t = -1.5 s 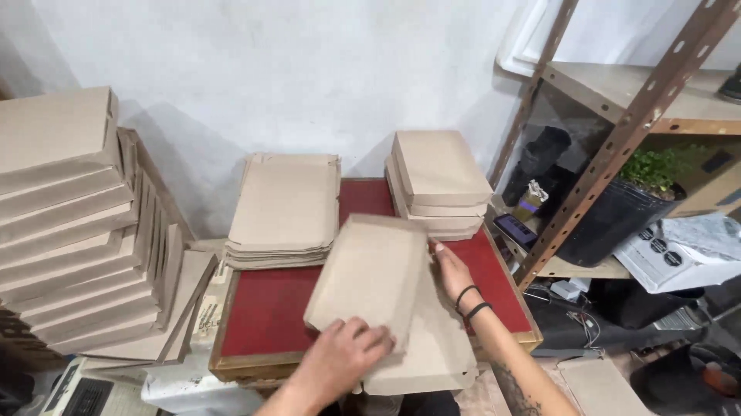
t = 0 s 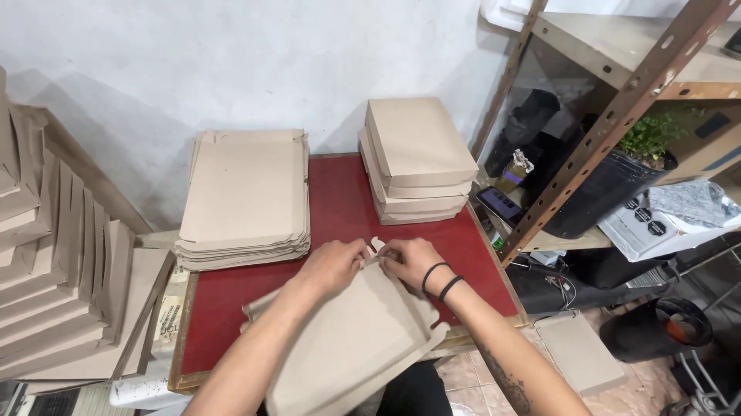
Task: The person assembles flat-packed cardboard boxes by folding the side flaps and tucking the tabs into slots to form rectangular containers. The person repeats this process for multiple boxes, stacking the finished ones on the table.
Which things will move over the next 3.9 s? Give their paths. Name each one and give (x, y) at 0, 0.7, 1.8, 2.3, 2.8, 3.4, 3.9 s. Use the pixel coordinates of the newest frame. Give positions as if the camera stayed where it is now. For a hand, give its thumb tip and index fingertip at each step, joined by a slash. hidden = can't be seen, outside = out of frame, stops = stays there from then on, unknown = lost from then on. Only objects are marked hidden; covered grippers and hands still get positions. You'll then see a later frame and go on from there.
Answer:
cardboard box blank with folded flaps: (347, 333) (342, 324) (374, 338) (373, 340) (378, 341) (360, 325) (356, 320)
left hand: (361, 261)/(363, 260) (373, 262)/(365, 263) (386, 324)/(405, 310) (382, 257)/(382, 254) (379, 283)/(369, 273) (398, 300)/(413, 288) (394, 263)/(392, 260)
right hand: (386, 261)/(382, 253) (387, 260)/(388, 257) (405, 260)/(401, 252) (400, 254)/(399, 251) (428, 267)/(434, 270) (423, 263)/(417, 255) (419, 256)/(414, 255)

